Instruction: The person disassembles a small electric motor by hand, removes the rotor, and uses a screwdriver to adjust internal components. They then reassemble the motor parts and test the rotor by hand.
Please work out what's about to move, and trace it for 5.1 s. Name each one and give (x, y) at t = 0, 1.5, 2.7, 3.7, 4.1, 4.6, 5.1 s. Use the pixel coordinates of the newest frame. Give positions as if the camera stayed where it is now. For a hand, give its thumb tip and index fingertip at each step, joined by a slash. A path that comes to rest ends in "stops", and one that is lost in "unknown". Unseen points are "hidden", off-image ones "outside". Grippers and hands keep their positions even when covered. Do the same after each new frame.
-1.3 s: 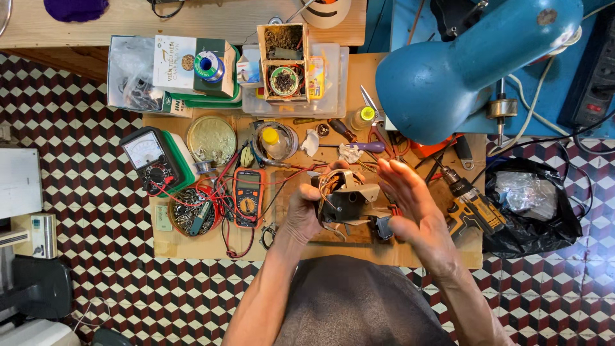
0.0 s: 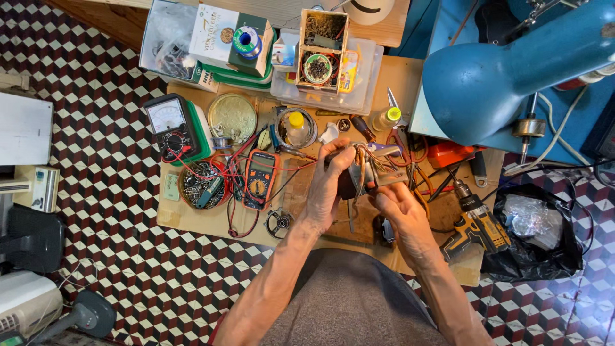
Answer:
electric motor stator with metal bracket: (359, 175) (344, 178) (344, 194) (348, 176) (343, 174) (336, 175) (346, 183)
left hand: (348, 153)/(349, 141) (364, 198)/(334, 152) (368, 211)/(337, 168) (371, 194)/(341, 149) (372, 194)/(338, 145) (365, 191)/(332, 149) (348, 175)/(337, 157)
right hand: (380, 197)/(375, 181) (412, 195)/(408, 169) (381, 216)/(383, 206) (388, 205)/(387, 205) (412, 202)/(407, 194) (419, 195)/(404, 189) (364, 197)/(370, 181)

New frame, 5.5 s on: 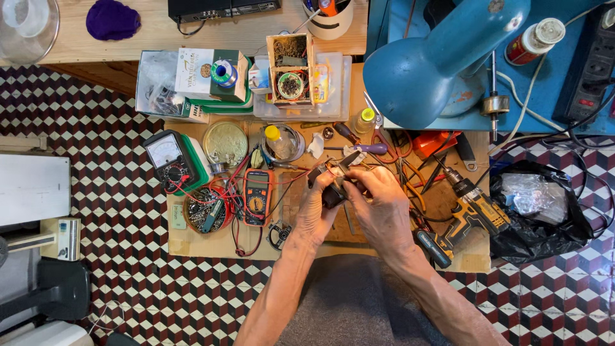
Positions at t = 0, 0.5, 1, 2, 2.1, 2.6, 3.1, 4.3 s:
electric motor stator with metal bracket: (332, 181) (336, 184) (331, 188) (315, 178) (316, 177) (317, 174) (314, 175) (329, 180)
left hand: (329, 175)/(330, 168) (317, 181)/(340, 169) (308, 194)/(329, 151) (279, 171)/(335, 138) (279, 174)/(337, 138) (278, 171)/(337, 139) (273, 174)/(335, 136) (305, 171)/(328, 165)
right hand: (347, 186)/(350, 173) (332, 222)/(340, 208) (348, 220)/(364, 157) (312, 207)/(341, 164) (316, 208)/(345, 167) (315, 209)/(347, 170) (314, 211)/(345, 171) (347, 180)/(344, 158)

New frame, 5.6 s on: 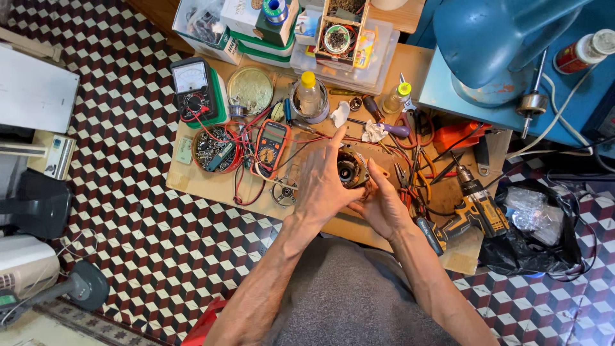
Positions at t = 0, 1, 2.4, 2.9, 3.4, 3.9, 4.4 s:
electric motor stator with metal bracket: (349, 170) (358, 208) (420, 241) (498, 264) (471, 201) (371, 149) (318, 156)
left hand: (364, 187)/(340, 125) (367, 227)/(361, 170) (324, 172)/(340, 155) (552, 100)/(539, 99) (452, 229)/(490, 163) (382, 170)/(361, 114) (333, 175)/(302, 121)
right hand: (374, 164)/(353, 160) (384, 206)/(362, 191) (449, 258)/(421, 222) (533, 285)/(492, 244) (494, 198)/(465, 179) (403, 138)/(366, 145) (429, 97)/(411, 98)

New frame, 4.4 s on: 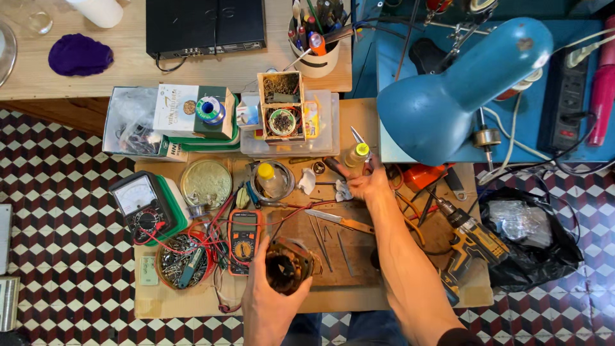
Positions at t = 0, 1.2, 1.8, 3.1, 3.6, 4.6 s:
electric motor stator with metal bracket: (287, 266) (380, 252) (377, 250) (335, 268) (327, 271) (383, 254)
small oil bottle with yellow-green nozzle cap: (356, 159) (590, 184) (591, 180) (373, 192) (355, 157) (356, 157)
left hand: (308, 281)/(261, 234) (401, 272)/(362, 213) (400, 271)/(359, 216) (356, 281)/(310, 238) (348, 285)/(300, 239) (403, 269)/(365, 224)
right hand: (374, 153)/(358, 157) (590, 179)/(583, 180) (588, 175)/(581, 176) (375, 177)/(360, 184) (370, 148)/(354, 157) (486, 109)/(492, 109)

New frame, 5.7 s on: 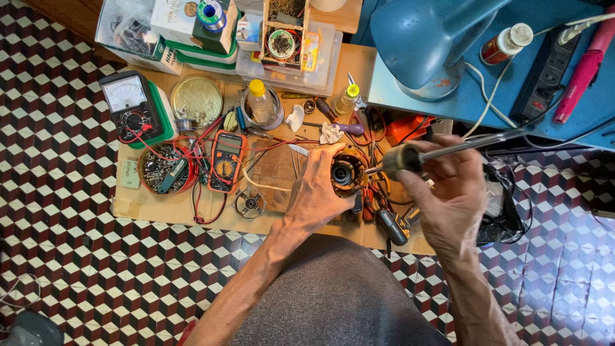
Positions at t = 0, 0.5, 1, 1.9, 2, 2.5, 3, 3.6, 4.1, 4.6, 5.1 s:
electric motor stator with metal bracket: (346, 172) (338, 177) (337, 176) (343, 173) (344, 173) (348, 176) (323, 165) (317, 155) (311, 173) (322, 162) (343, 158)
rotor with long steel shaft: (404, 161) (353, 171) (341, 171) (340, 172) (342, 172) (346, 176) (317, 160) (306, 149) (299, 162) (309, 158) (327, 153)
left hand: (358, 196)/(342, 144) (351, 201)/(335, 151) (345, 200)/(331, 148) (345, 196)/(334, 146) (347, 197)/(336, 146) (354, 199)/(343, 148) (342, 189)/(317, 150) (326, 173)/(311, 139) (318, 193)/(302, 150) (328, 174)/(314, 147) (347, 167)/(332, 147)
right hand: (405, 175)/(437, 139) (349, 185)/(380, 149) (337, 187)/(365, 153) (330, 186)/(354, 157) (332, 186)/(356, 157) (370, 198)/(391, 173) (391, 180)/(380, 167) (366, 191)/(373, 139) (350, 214)/(361, 146) (360, 205)/(360, 172) (338, 195)/(371, 122)

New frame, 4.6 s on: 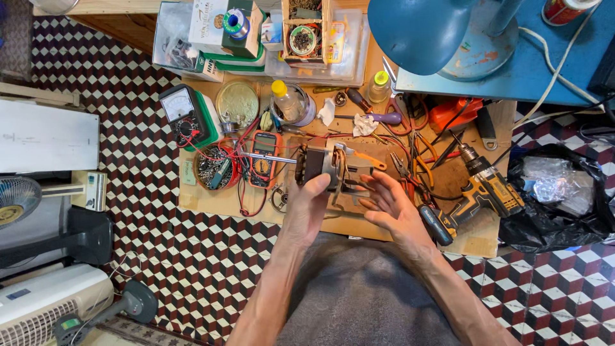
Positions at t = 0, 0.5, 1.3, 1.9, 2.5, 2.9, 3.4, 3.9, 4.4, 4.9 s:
electric motor stator with metal bracket: (323, 167) (341, 162) (355, 173) (335, 170) (391, 185) (403, 180) (402, 186) (405, 201) (396, 203) (405, 190)
rotor with long steel shaft: (307, 164) (326, 158) (346, 165) (323, 176) (383, 187) (401, 180) (399, 186) (402, 200) (394, 200) (393, 187)
round metal motor end cap: (281, 199) (281, 199) (281, 199) (281, 199) (281, 199) (281, 199) (298, 201) (300, 206) (296, 182) (288, 173)
left hand: (325, 180)/(318, 151) (345, 172)/(338, 149) (364, 202)/(349, 143) (358, 193)/(317, 145) (400, 209)/(377, 156) (328, 208)/(308, 186) (271, 193)/(290, 202) (282, 195)/(300, 198) (263, 173)/(290, 169) (266, 153)/(291, 150)
right hand: (371, 210)/(376, 172) (337, 201)/(363, 122) (399, 140)/(366, 145) (376, 167)/(334, 171) (425, 170)/(393, 167) (429, 167)/(402, 159) (424, 176)/(406, 164) (426, 199)/(417, 183) (428, 207)/(410, 184) (438, 188)/(425, 168)

